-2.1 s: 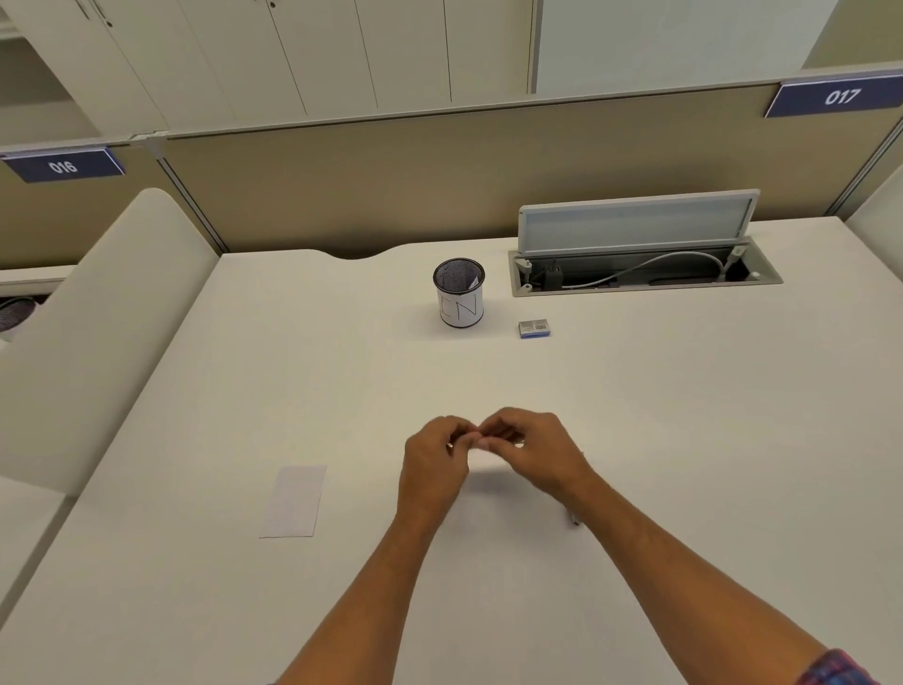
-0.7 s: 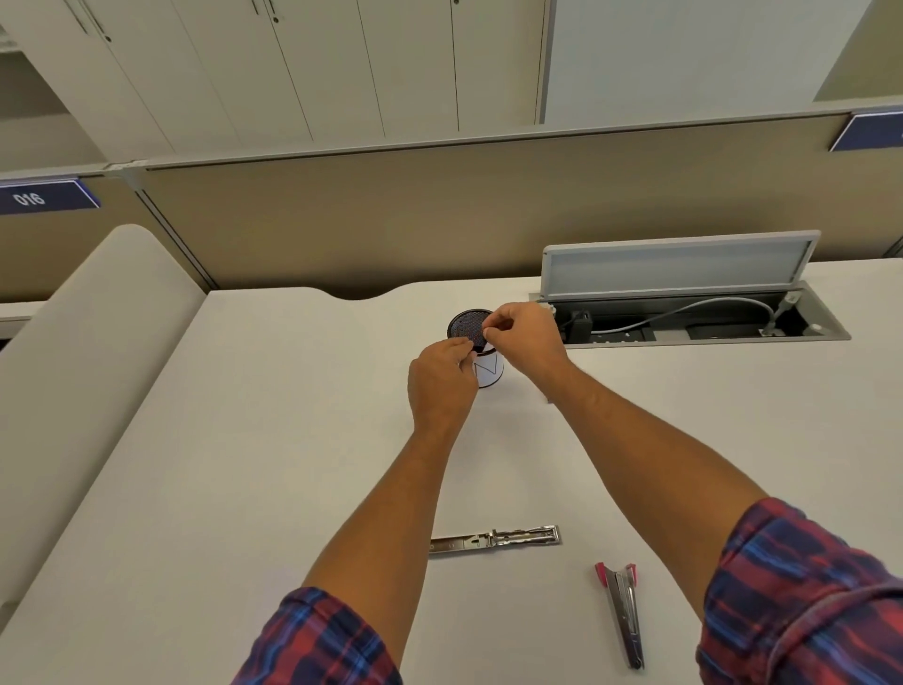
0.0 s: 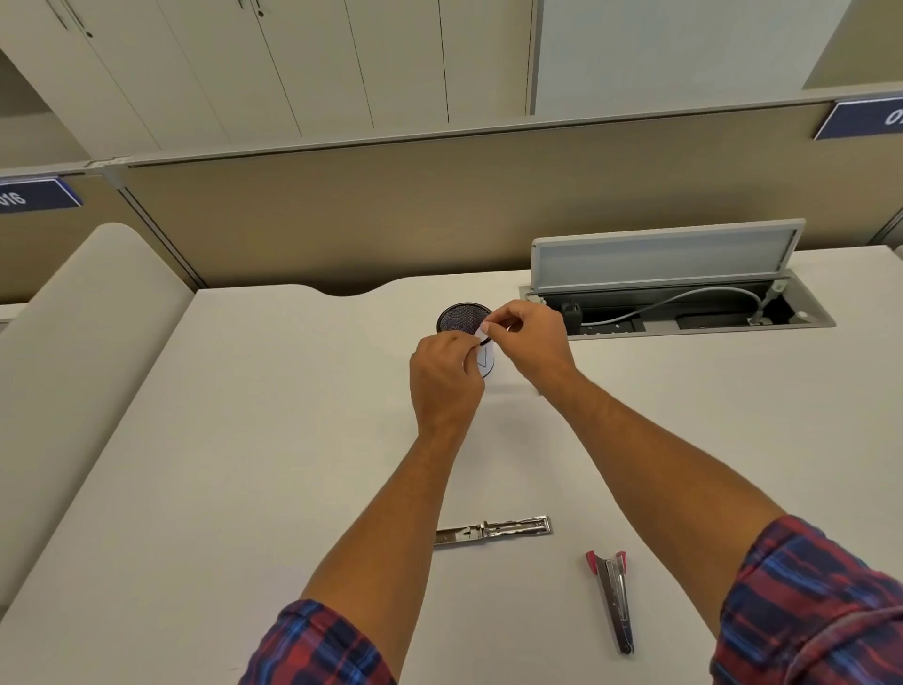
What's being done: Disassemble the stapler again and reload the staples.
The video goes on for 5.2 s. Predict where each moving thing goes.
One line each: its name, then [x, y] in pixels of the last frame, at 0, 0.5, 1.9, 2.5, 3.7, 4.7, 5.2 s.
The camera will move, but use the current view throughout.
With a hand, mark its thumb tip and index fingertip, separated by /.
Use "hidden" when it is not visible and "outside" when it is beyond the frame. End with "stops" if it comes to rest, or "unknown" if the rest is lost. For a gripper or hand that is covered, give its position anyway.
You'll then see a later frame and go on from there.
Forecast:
left hand: [476, 349]/[466, 339] [540, 391]/[534, 370] [543, 417]/[552, 395] [539, 415]/[549, 393] stops
right hand: [489, 322]/[492, 322] [555, 360]/[558, 356] [575, 412]/[574, 385] [575, 414]/[578, 391] [581, 400]/[581, 399] [596, 402]/[589, 396] [588, 399]/[582, 391]

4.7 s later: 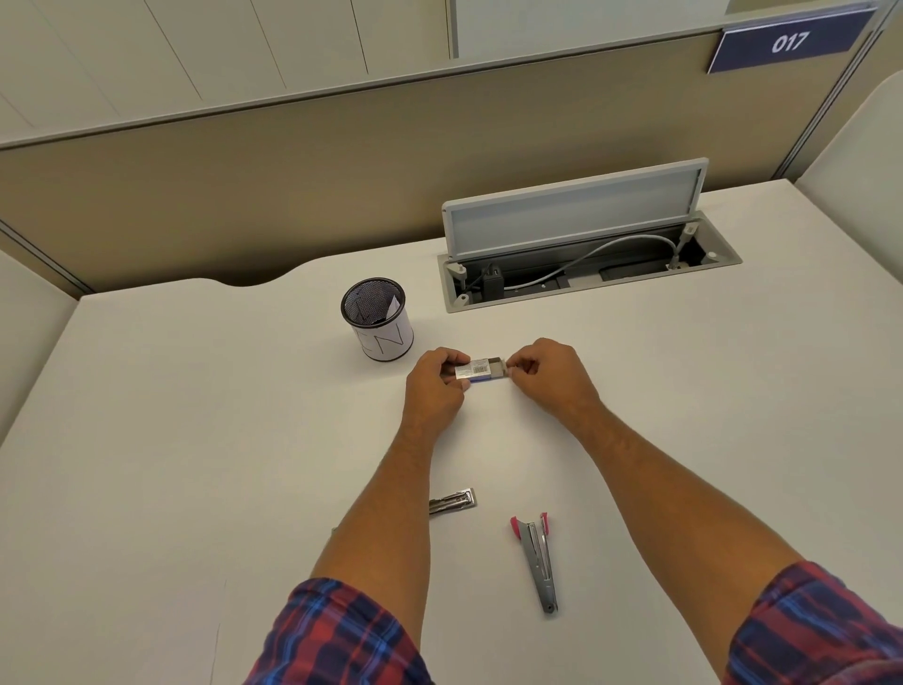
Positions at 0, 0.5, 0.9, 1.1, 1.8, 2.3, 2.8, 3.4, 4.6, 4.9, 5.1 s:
grey metal stapler: [450, 501] [450, 501] [450, 501] [450, 501] [450, 501] [450, 501] [412, 504] [418, 503] [428, 498] [423, 499] [418, 497]
left hand: [459, 387]/[462, 363] [460, 387]/[463, 364] [460, 388]/[460, 365] [463, 389]/[463, 365] [463, 377]/[460, 356] [419, 459]/[427, 448] [399, 534]/[400, 497] [376, 536]/[395, 517] [396, 533]/[409, 518] [390, 536]/[405, 518] [385, 535]/[399, 516]
right hand: [517, 366]/[511, 361] [507, 364]/[503, 357] [501, 367]/[498, 359] [502, 366]/[496, 364] [510, 359]/[513, 349] [437, 461]/[439, 452] [422, 497]/[419, 485] [435, 514]/[427, 498] [446, 523]/[433, 515] [441, 527]/[427, 515] [435, 532]/[425, 520]

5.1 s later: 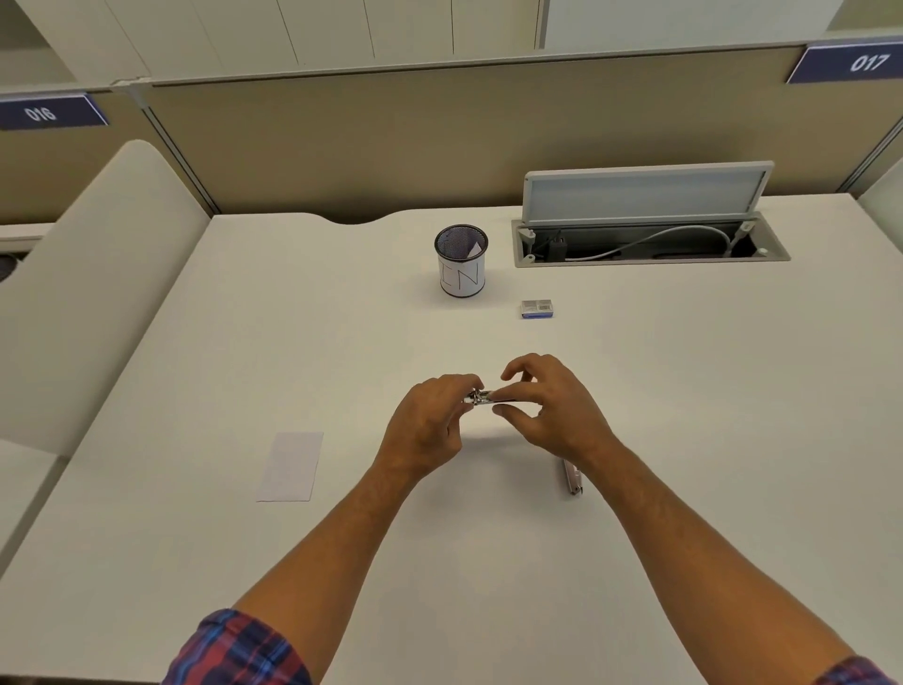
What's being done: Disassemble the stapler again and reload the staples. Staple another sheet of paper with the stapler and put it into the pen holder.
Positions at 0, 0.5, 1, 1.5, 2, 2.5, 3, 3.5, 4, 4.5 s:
grey metal stapler: [480, 397] [488, 390] [504, 388] [484, 403] [485, 397] [492, 417] [488, 429] [490, 432] [472, 434] [476, 439]
small white sheet of paper: [291, 466] [291, 466] [291, 466] [291, 466] [291, 466] [291, 466] [291, 466] [291, 466] [291, 466] [299, 447]
left hand: [460, 405]/[475, 390] [458, 398]/[469, 375] [444, 408]/[494, 384] [471, 392]/[458, 364] [493, 416]/[496, 397] [496, 418]/[507, 415] [478, 427]/[494, 412] [477, 433]/[496, 434] [411, 430]/[420, 427] [318, 461]/[271, 458]
right hand: [499, 410]/[493, 400] [519, 401]/[518, 382] [522, 399]/[522, 380] [518, 404]/[520, 391] [493, 393]/[499, 374] [485, 400]/[498, 407] [493, 403]/[490, 406] [483, 414]/[483, 430] [461, 408]/[475, 433] [458, 417]/[471, 436]

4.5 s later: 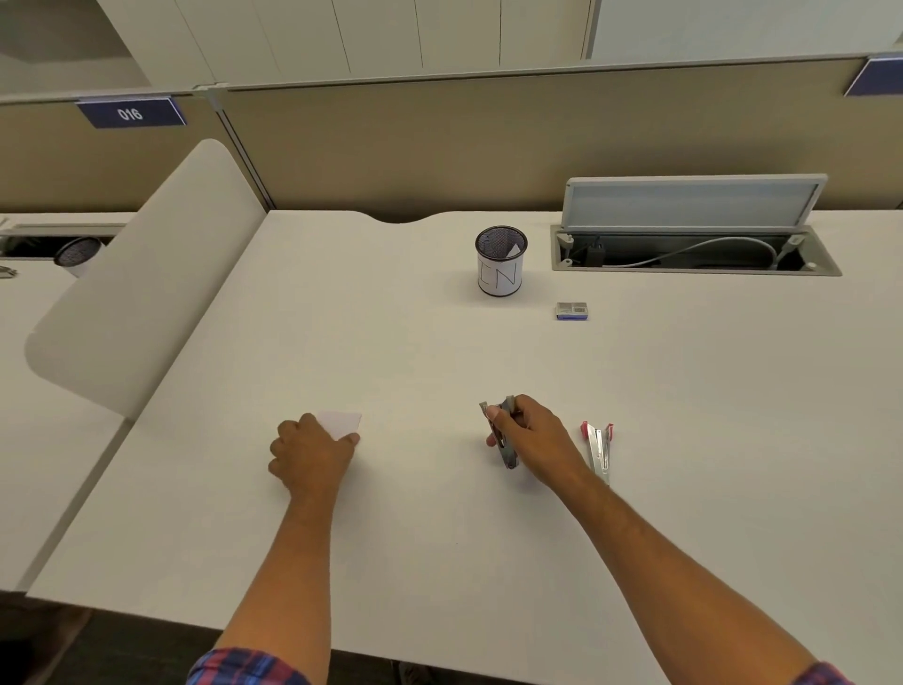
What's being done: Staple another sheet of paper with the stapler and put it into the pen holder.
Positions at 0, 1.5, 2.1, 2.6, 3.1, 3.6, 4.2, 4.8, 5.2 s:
grey metal stapler: [505, 432] [537, 391] [553, 384] [536, 407] [561, 391] [559, 389] stops
small white sheet of paper: [337, 427] [497, 424] [507, 413] [502, 419] [507, 411] [505, 405] [501, 397] stops
left hand: [355, 440]/[312, 434] [518, 418]/[493, 396] [496, 411]/[488, 406] [495, 396]/[497, 403] [492, 404]/[492, 391] [474, 388]/[492, 387] [478, 393]/[491, 379] [473, 388]/[488, 375] [471, 381]/[485, 374]
right hand: [491, 406]/[502, 427] [502, 401]/[515, 403] [520, 399]/[527, 393] [519, 421]/[526, 418] [523, 395]/[530, 395] [520, 384]/[544, 404] [523, 386]/[537, 397] [520, 390]/[540, 405] [519, 391]/[534, 398]

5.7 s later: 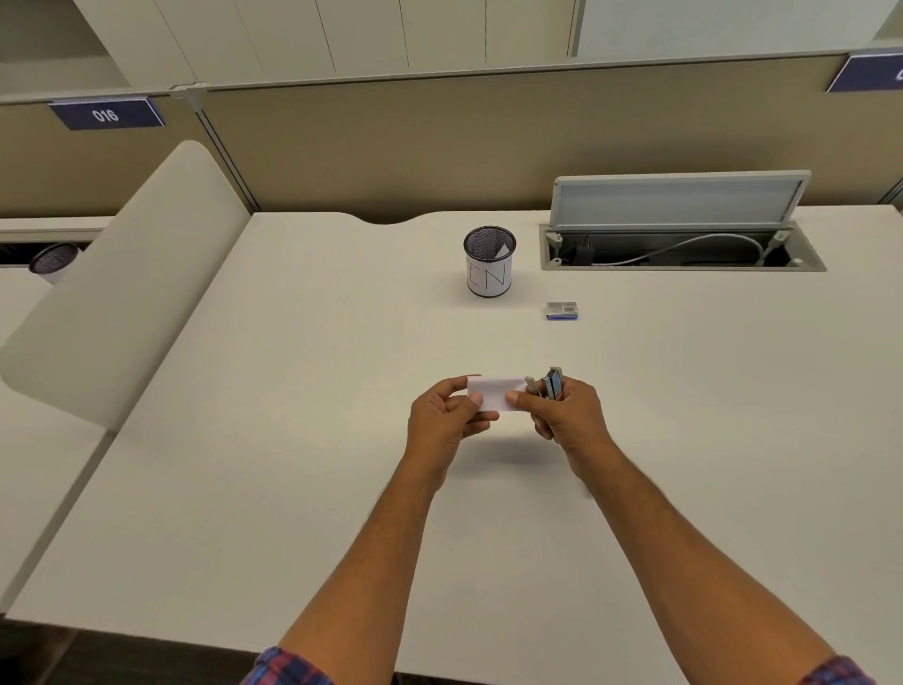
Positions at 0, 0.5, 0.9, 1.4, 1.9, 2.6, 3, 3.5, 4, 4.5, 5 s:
grey metal stapler: [550, 386] [555, 385] [558, 381] [551, 379] [521, 415] [512, 416] [511, 418] [514, 423] [515, 426] [519, 429] [530, 394]
small white sheet of paper: [495, 394] [497, 392] [499, 389] [490, 383] [477, 363] [486, 366] [487, 366] [492, 374] [494, 376] [498, 382] [486, 374]
left hand: [475, 396]/[474, 380] [485, 404]/[474, 382] [491, 402]/[479, 388] [484, 394]/[485, 401] [470, 377]/[475, 382] [479, 377]/[482, 382] [481, 378]/[483, 383] [487, 385]/[487, 395] [488, 383]/[487, 394] [507, 385]/[504, 390] [464, 371]/[481, 379]
right hand: [511, 396]/[528, 401] [513, 392]/[530, 392] [516, 389]/[529, 371] [517, 378]/[523, 373] [515, 367]/[489, 387] [500, 377]/[485, 388] [496, 386]/[490, 380] [501, 382]/[492, 394] [498, 382]/[492, 391] [501, 391]/[496, 393] [532, 362]/[516, 371]

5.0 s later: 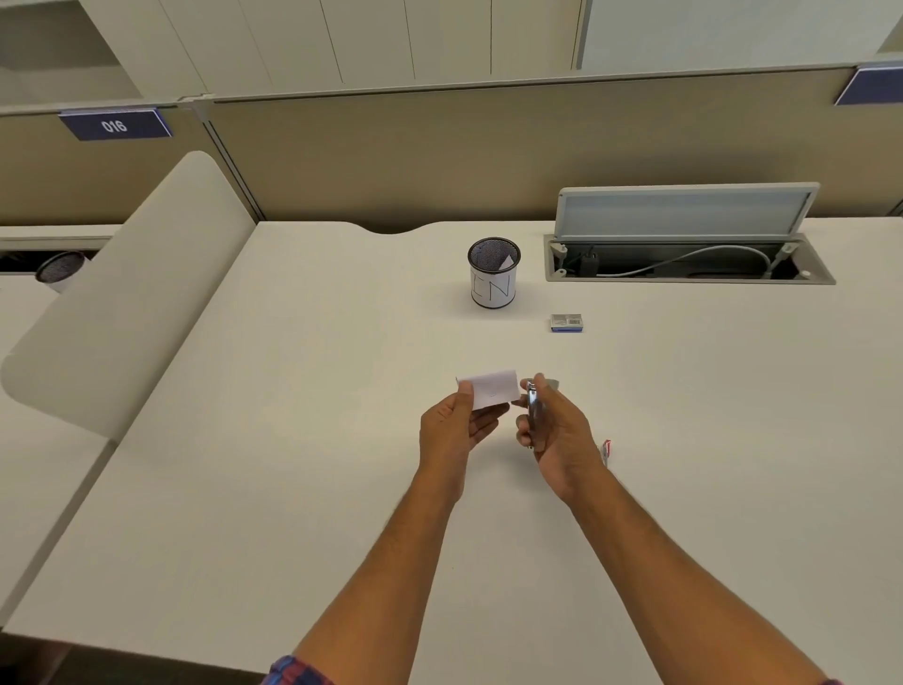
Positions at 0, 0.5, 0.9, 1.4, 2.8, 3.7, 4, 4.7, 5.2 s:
grey metal stapler: [535, 410] [541, 402] [560, 396] [560, 398] [536, 236] [542, 395] [547, 462] [546, 478] [543, 474]
small white sheet of paper: [490, 388] [489, 396] [493, 395] [492, 385] [500, 260] stops
left hand: [467, 385]/[484, 393] [501, 435]/[499, 434] [454, 384]/[491, 409] [476, 392]/[479, 392] [492, 280]/[481, 256] [529, 376]/[537, 389] [536, 437]/[536, 449] [538, 451]/[527, 475] [537, 448]/[531, 451]
right hand: [536, 377]/[520, 386] [505, 394]/[515, 419] [518, 393]/[522, 400] [518, 393]/[527, 406] [507, 246]/[524, 256] [552, 379]/[541, 408] [555, 442]/[566, 477] [565, 457]/[563, 477] [560, 450]/[563, 474]

